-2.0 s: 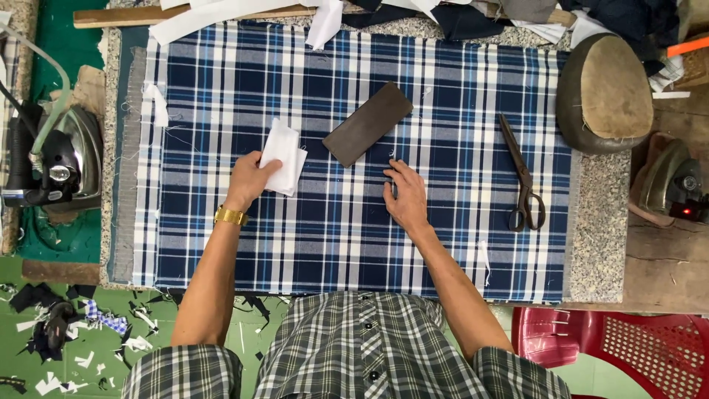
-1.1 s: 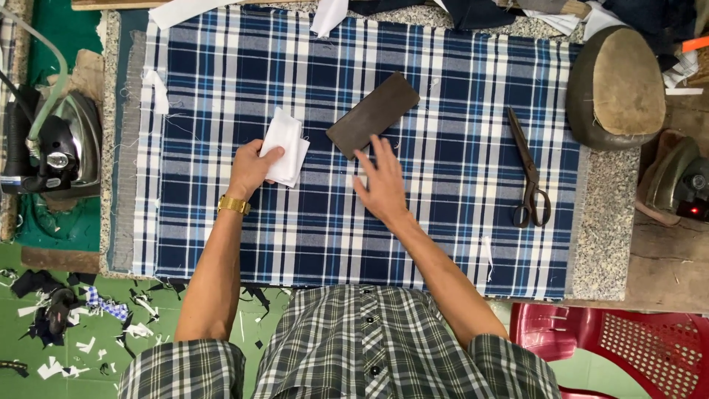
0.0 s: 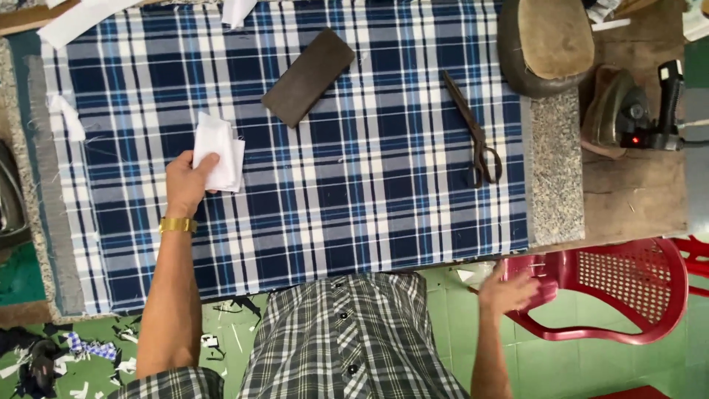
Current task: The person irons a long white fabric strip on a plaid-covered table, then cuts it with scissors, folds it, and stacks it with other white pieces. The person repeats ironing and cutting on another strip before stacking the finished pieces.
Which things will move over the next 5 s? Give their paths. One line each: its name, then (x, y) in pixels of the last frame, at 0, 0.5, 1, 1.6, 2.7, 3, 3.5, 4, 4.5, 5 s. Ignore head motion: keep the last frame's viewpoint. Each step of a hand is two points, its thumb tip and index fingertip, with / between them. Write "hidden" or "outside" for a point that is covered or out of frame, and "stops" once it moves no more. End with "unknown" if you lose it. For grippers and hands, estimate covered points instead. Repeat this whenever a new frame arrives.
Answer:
folded white fabric pieces: (219, 153) (292, 144) (301, 151) (311, 149) (317, 154) (308, 160) (294, 155) (297, 158) (299, 163) (269, 151)
left hand: (214, 156)/(209, 161) (289, 146)/(285, 143) (299, 152)/(291, 158) (310, 154)/(299, 156) (311, 162)/(303, 161) (304, 165)/(299, 162) (290, 163)/(290, 165) (295, 166)/(295, 166) (299, 168)/(298, 166) (271, 159)/(269, 153)
right hand: (498, 257)/(526, 260) (446, 159)/(468, 136) (393, 150)/(405, 119) (375, 170)/(377, 133) stops

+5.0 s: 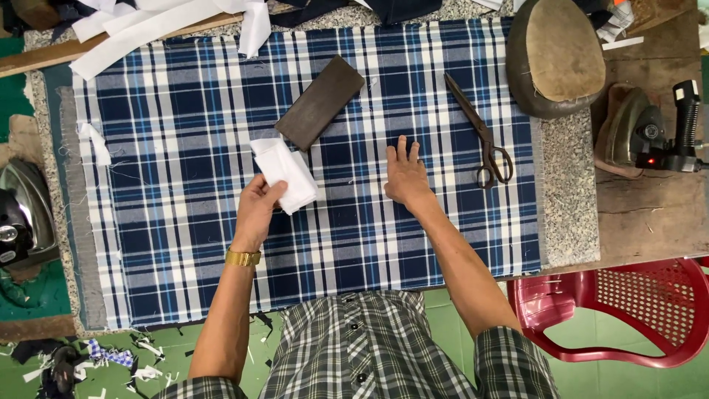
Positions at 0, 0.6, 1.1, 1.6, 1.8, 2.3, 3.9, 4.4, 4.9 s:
folded white fabric pieces: (285, 174) (270, 178) (267, 179) (268, 179) (268, 178) (270, 178) hidden hidden hidden
crumpled white fabric scrap: (255, 22) (255, 22) (255, 22) (255, 22) (255, 22) (255, 22) (255, 22) (255, 22) outside
left hand: (286, 182)/(284, 176) (273, 182)/(270, 173) stops
right hand: (390, 188)/(392, 153) (387, 189)/(391, 152) (386, 190)/(390, 154) (386, 189)/(389, 154) (386, 189)/(389, 153) (387, 188)/(390, 151) (278, 140)/(273, 122) (295, 156)/(292, 145) (319, 195)/(315, 185)

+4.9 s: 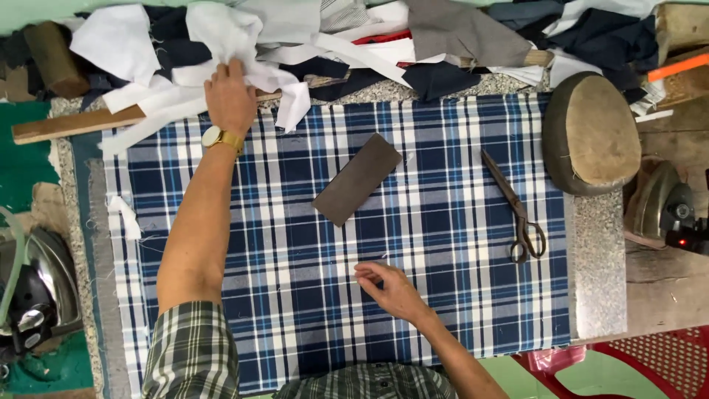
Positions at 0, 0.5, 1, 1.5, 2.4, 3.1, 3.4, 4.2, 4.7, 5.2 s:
pair of long white fabric strips: (354, 54) (354, 54) (354, 54) (346, 78) (324, 123) (352, 12) (356, 17) (371, 73) (372, 69) (370, 57)
crumpled white fabric scrap: (238, 47) (224, 58) stops
narrow dark gray fabric scrap: hidden hidden hidden (267, 59) (246, 102) hidden hidden hidden hidden hidden
gray striped fabric scrap: (343, 13) (343, 13) (343, 13) (343, 13) (343, 13) hidden hidden (358, 51) (347, 58) (347, 58)
left hand: (253, 85)/(240, 66) (233, 101)/(227, 82) (318, 71)/(322, 48) (312, 70)/(315, 71) (280, 117)/(298, 102) (308, 21)/outside (328, 44)/(316, 8) (353, 87)/(347, 67) (343, 33)/(330, 41) (314, 84)/(327, 79)

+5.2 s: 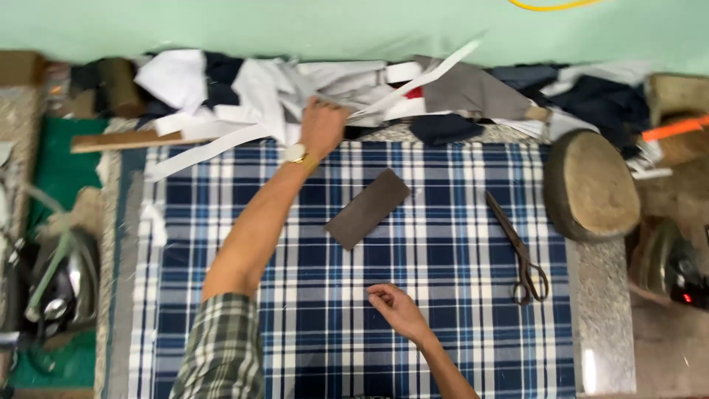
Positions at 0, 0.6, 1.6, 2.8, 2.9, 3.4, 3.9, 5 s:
pair of long white fabric strips: (388, 101) (447, 174) (386, 250) (360, 219) (305, 212) (305, 243) (298, 134) (262, 45)
crumpled white fabric scrap: (264, 94) (264, 94) (264, 94) (264, 94) (264, 94) (264, 94) (264, 94) (288, 96)
narrow dark gray fabric scrap: hidden (356, 138) (301, 139) (301, 139) (301, 139) (301, 139) (301, 139) (316, 127)
left hand: (336, 120)/(348, 117) (404, 157)/(417, 147) (361, 257)/(384, 243) (349, 270)/(362, 264) (325, 253)/(339, 247) (262, 219)/(267, 211) (241, 119)/(239, 115) (308, 108)/(308, 107)
right hand: (370, 297)/(365, 292) (370, 298)/(365, 293) (409, 250)/(405, 240) (374, 264)/(380, 229) (354, 287)/(351, 256) (374, 298)/(378, 300) (429, 155)/(431, 152) (348, 212)/(356, 214)

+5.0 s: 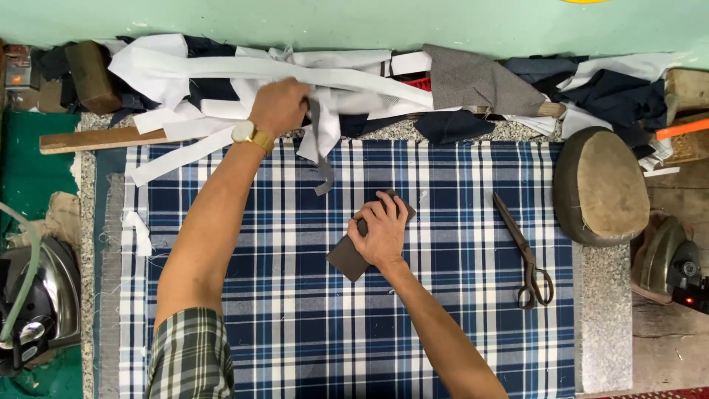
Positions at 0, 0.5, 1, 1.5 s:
long white fabric strip: (194, 152) (194, 152) (194, 152) (201, 180)
crumpled white fabric scrap: (282, 89) (302, 59) (294, 70) (294, 70)
narrow dark gray fabric scrap: (315, 124) (330, 73) (325, 93) (325, 93)
gray striped fabric scrap: (354, 100) (376, 52) (377, 73) (377, 73)
left hand: (305, 103)/(306, 101) (318, 61)/(325, 20) (290, 131)/(289, 106) (293, 155)/(302, 140)

